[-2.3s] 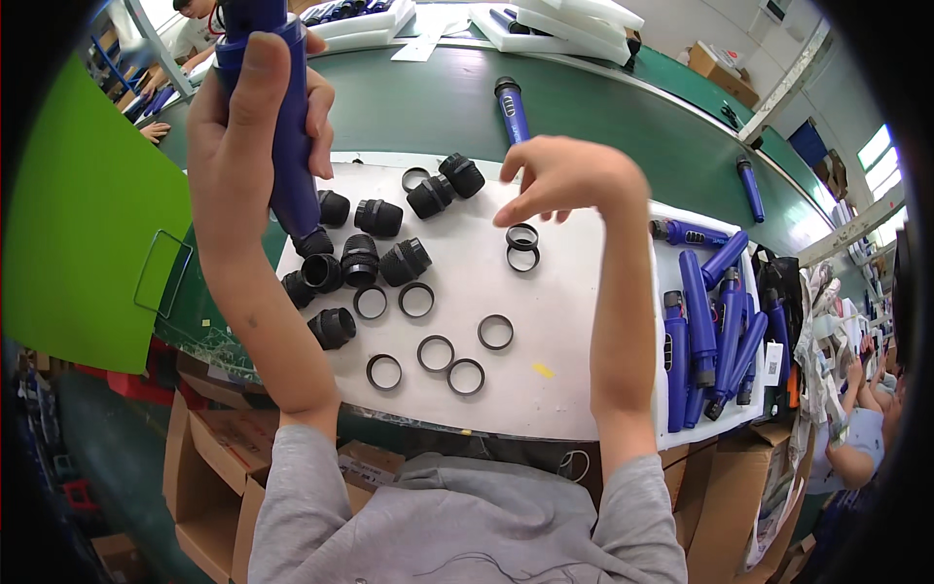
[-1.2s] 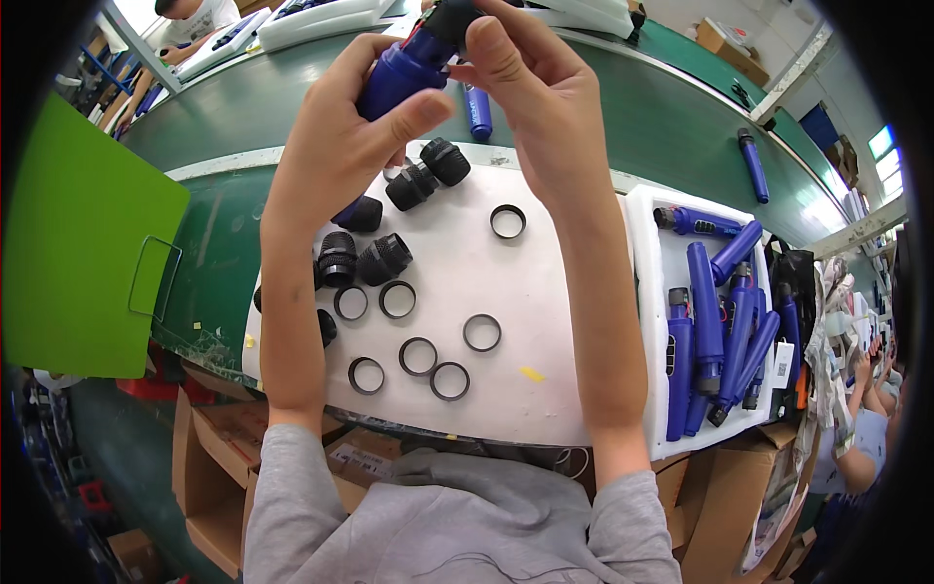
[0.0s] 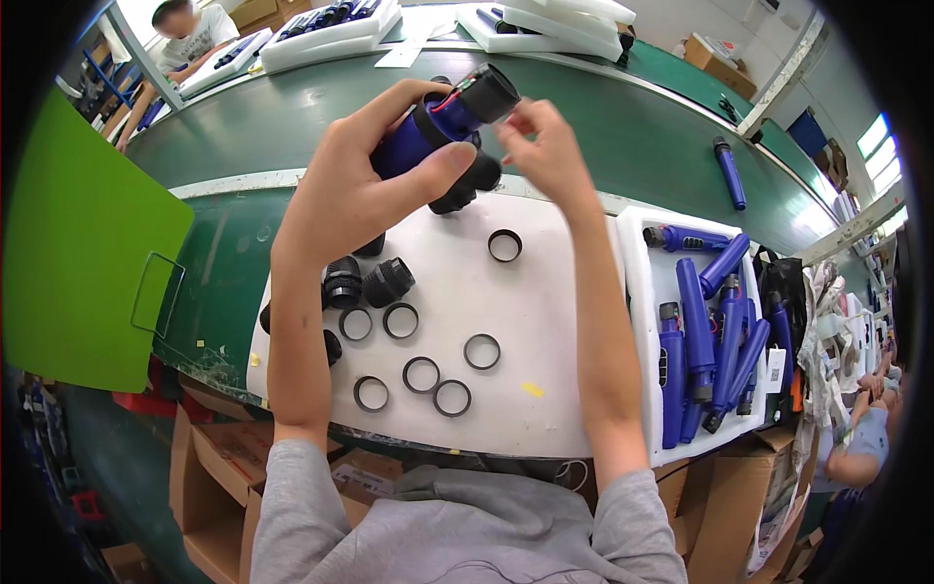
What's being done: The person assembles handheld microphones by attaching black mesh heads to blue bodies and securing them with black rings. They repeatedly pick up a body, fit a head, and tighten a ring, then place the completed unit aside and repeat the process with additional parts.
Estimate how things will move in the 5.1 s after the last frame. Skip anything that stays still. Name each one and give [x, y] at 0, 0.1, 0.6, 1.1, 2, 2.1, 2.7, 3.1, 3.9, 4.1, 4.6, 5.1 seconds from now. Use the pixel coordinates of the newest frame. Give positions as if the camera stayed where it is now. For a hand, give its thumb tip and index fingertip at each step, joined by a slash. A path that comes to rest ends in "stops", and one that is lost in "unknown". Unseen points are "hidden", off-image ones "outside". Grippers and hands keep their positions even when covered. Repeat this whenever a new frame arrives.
blue microphone body: [410, 143] [414, 142] [419, 143] [422, 143] [436, 167] [439, 173] [460, 212] [476, 215] [462, 199] stops
black ring: [433, 124] [439, 126] [444, 128] [448, 129] [469, 156] [474, 162] [502, 197] [515, 195] [499, 174] stops
black mesh microphone head: [451, 197] [451, 197] [451, 197] [461, 340] [599, 137] [601, 146] [572, 182] [575, 175] [555, 154] stops
left hand: [464, 150]/[452, 109] [470, 152]/[458, 112] [479, 151]/[463, 114] [479, 159]/[466, 113] [476, 198]/[478, 134] [479, 206]/[484, 139] [501, 241]/[507, 156] [518, 237]/[514, 156] [517, 214]/[508, 130] [520, 215]/[507, 131] [518, 210]/[501, 132] [515, 217]/[502, 131]
right hand: [489, 138]/[484, 118] [496, 144]/[497, 121] [441, 219]/[456, 187] [453, 336]/[451, 316] [586, 174]/[636, 11] [587, 186]/[636, 9] [563, 224]/[586, 20] [567, 204]/[589, 27] [571, 187]/[567, 102] [571, 182]/[567, 106] [561, 149]/[558, 117] [594, 189]/[575, 94]

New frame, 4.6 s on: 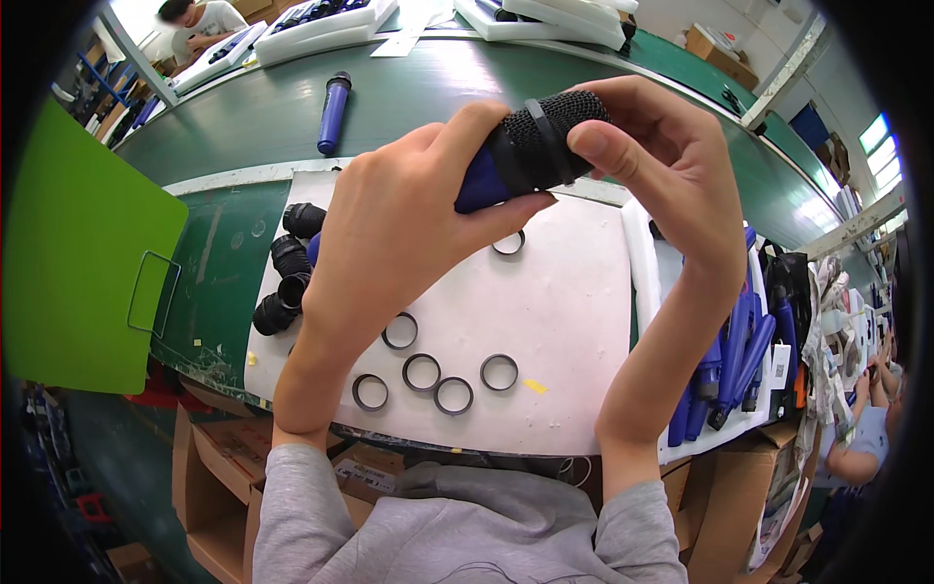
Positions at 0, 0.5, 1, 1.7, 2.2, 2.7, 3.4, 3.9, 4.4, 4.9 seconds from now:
blue microphone body: [473, 188] [466, 189] [471, 185] [466, 192] [461, 190] [461, 190] [461, 202] [463, 208] [466, 209] [474, 213]
black ring: [506, 164] [508, 164] [508, 159] [511, 170] [502, 166] [502, 165] [504, 178] [504, 181] stops
black mesh microphone head: [555, 139] [549, 139] [542, 136] [553, 151] [548, 147] [549, 147] [558, 159] [559, 163] [560, 166] [568, 169]
left hand: [520, 201]/[501, 119] [517, 209]/[502, 118] [508, 202]/[488, 119] [516, 220]/[506, 125] [504, 212]/[497, 129] [503, 210]/[495, 131] [507, 227]/[504, 142] [498, 225]/[504, 146] [498, 229]/[502, 151] [502, 233]/[509, 157]
right hand: [568, 136]/[562, 102] [604, 180]/[581, 77] [582, 151]/[570, 103] [606, 177]/[581, 95] [601, 153]/[578, 114] [592, 153]/[574, 119] [613, 194]/[575, 100] [615, 195]/[577, 102] [613, 195]/[576, 106] [614, 202]/[580, 109]

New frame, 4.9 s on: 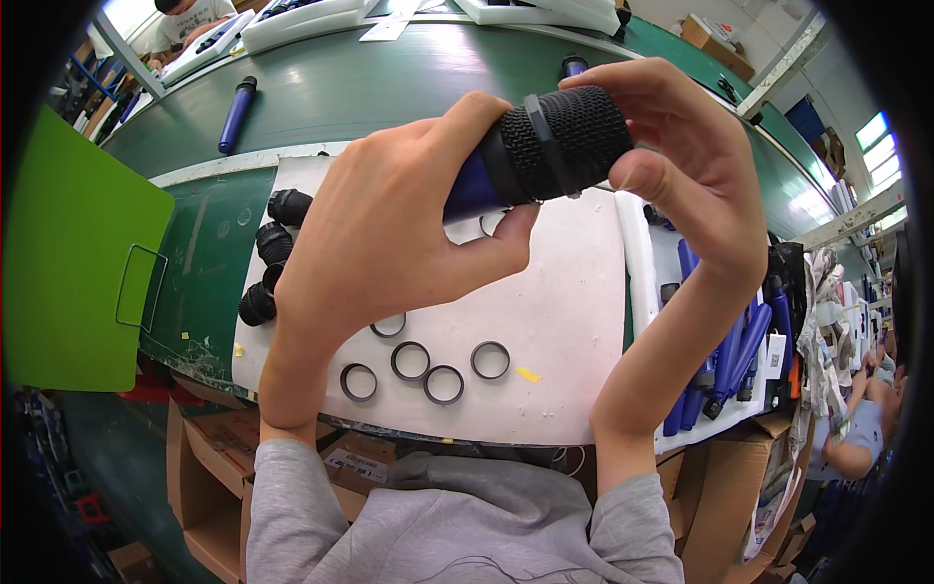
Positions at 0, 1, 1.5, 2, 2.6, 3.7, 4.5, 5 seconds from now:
blue microphone body: [464, 194] [465, 197] [475, 196] [474, 194] [472, 190] [456, 168] [460, 179] [464, 174]
black ring: [502, 165] [504, 168] [512, 168] [508, 167] [509, 165] [483, 143] [497, 158] [496, 152]
black mesh microphone head: [568, 140] [567, 145] [574, 143] [571, 142] [570, 137] [538, 114] [562, 132] [552, 128]
left hand: [494, 215]/[501, 135] [498, 221]/[508, 137] [504, 219]/[503, 137] [499, 217]/[500, 142] [527, 208]/[508, 125] [498, 174]/[475, 100] [504, 197]/[494, 117] [499, 185]/[484, 117]
right hand: [614, 182]/[577, 86] [621, 183]/[581, 88] [622, 177]/[583, 89] [619, 173]/[584, 87] [616, 159]/[582, 90] [574, 97]/[560, 102] [610, 185]/[588, 70] [580, 157]/[567, 88]

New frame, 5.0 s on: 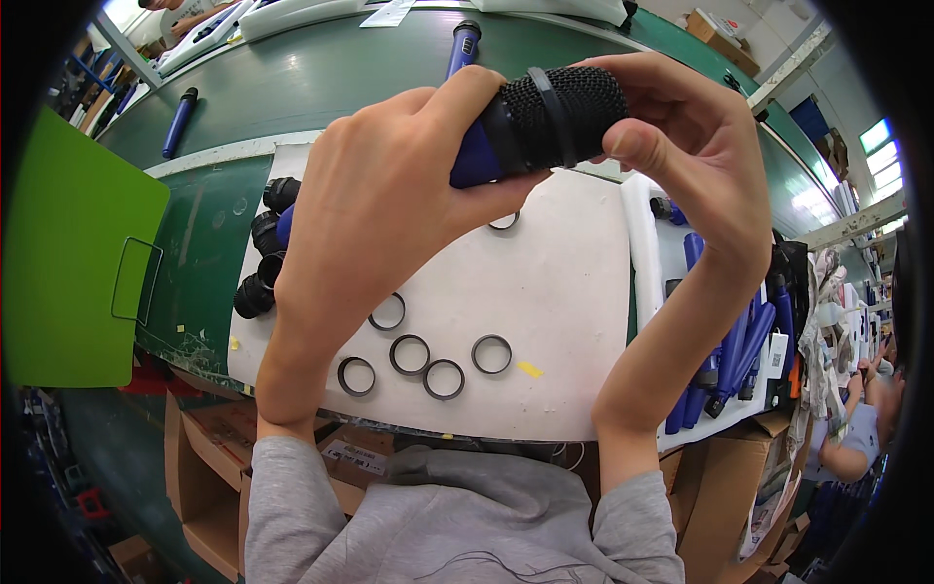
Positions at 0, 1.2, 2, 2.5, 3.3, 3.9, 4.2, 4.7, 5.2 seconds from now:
blue microphone body: [468, 162] [474, 156] [484, 165] [450, 144] [502, 158] [510, 170] [485, 260] [513, 170] [511, 164]
black ring: [502, 139] [509, 128] [519, 144] [485, 121] [519, 135] [535, 143] [550, 190] [537, 141] [527, 141]
black mesh microphone head: [563, 115] [562, 108] [581, 120] [540, 94] [548, 107] [570, 113] [592, 151] [563, 114] [552, 114]
left hand: [504, 174]/[490, 102] [495, 170]/[474, 107] [534, 196]/[503, 122] [505, 171]/[477, 125] [551, 171]/[520, 146] [566, 200]/[529, 180] [575, 269]/[554, 259] [559, 192]/[537, 154] [564, 180]/[534, 160]
right hand: [595, 146]/[579, 74] [588, 113]/[557, 81] [600, 173]/[564, 65] [534, 94]/[529, 71] [537, 11]/outside [556, 2]/outside [584, 29]/outside [542, 19]/outside [539, 22]/outside

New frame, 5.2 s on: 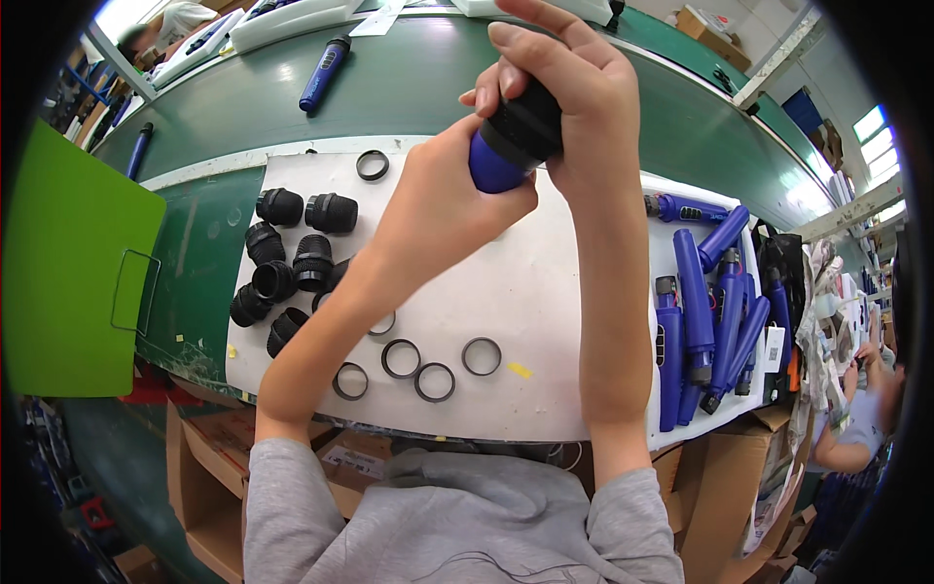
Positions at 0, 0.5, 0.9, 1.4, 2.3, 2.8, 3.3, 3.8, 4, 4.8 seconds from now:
blue microphone body: [492, 169] [493, 250] [487, 231] [486, 170] [479, 217] [479, 165] [480, 241] [478, 216] [481, 197] [508, 233]
black ring: [506, 146] [540, 181] [535, 161] [498, 148] [510, 168] [490, 149] [516, 177] [505, 156] [505, 123] [534, 175]
black mesh microphone head: [528, 118] [572, 147] [563, 131] [519, 121] [531, 142] [503, 127] [540, 145] [528, 111] [518, 83] [571, 92]
left hand: [544, 183]/[515, 164] [560, 243]/[538, 234] [554, 219]/[539, 212] [535, 185]/[507, 169] [542, 210]/[524, 194] [527, 183]/[504, 163] [550, 222]/[534, 220] [549, 184]/[521, 178] [533, 168]/[504, 139] [567, 219]/[509, 130]
right hand: [509, 28]/[496, 4] [531, 56]/outside [544, 58]/outside [490, 36]/[489, 1] [482, 67]/[455, 14] [469, 48]/[471, 15] [494, 54]/[452, 11] [509, 38]/[465, 24] [510, 28]/[482, 25] [722, 47]/outside

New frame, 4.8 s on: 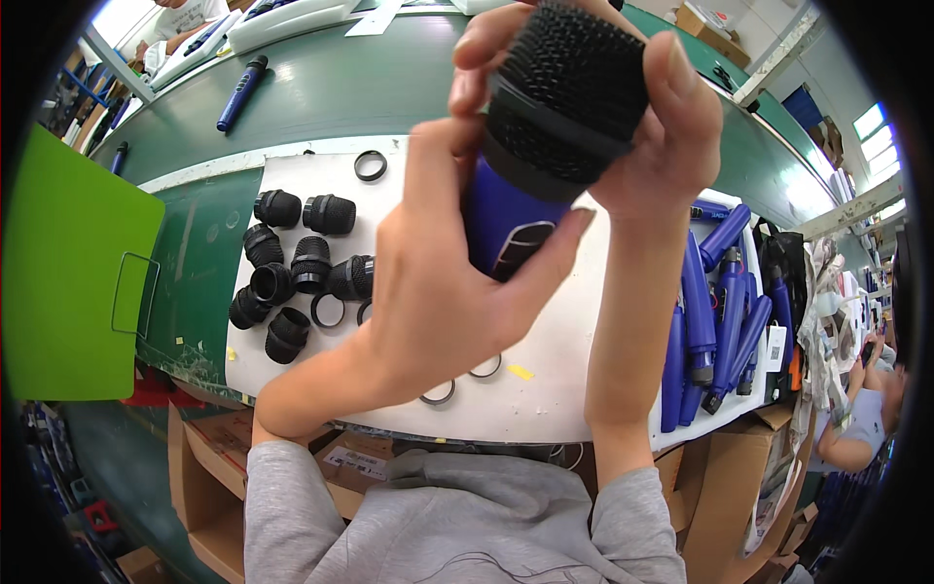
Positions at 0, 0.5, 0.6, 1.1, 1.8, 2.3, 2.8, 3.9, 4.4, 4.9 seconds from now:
blue microphone body: [505, 234] [534, 245] [527, 241] [514, 262] [519, 261] [515, 261] [504, 269] [492, 202] [508, 203] [453, 169]
black ring: [531, 175] [563, 180] [561, 178] [536, 168] [541, 174] [535, 179] [529, 178] [514, 147] [527, 151] [461, 76]
black mesh microphone head: [568, 91] [585, 88] [586, 90] [549, 77] [558, 95] [549, 98] [546, 92] [532, 79] [551, 86] [467, 34]
left hand: [565, 219]/[505, 130] [582, 241]/[561, 172] [571, 225]/[556, 174] [466, 127]/[563, 164] [528, 182]/[511, 132] [519, 156]/[496, 97] [507, 156]/[510, 103] [559, 194]/[477, 97] [570, 202]/[526, 163] [499, 116]/[455, 106]
right hand: [722, 43]/outside [689, 46]/[494, 9] [690, 45]/[496, 6] [648, 15]/[489, 3] [703, 49]/outside [691, 57]/outside [695, 69]/outside [609, 53]/[516, 7] [625, 61]/outside [507, 123]/[488, 113]

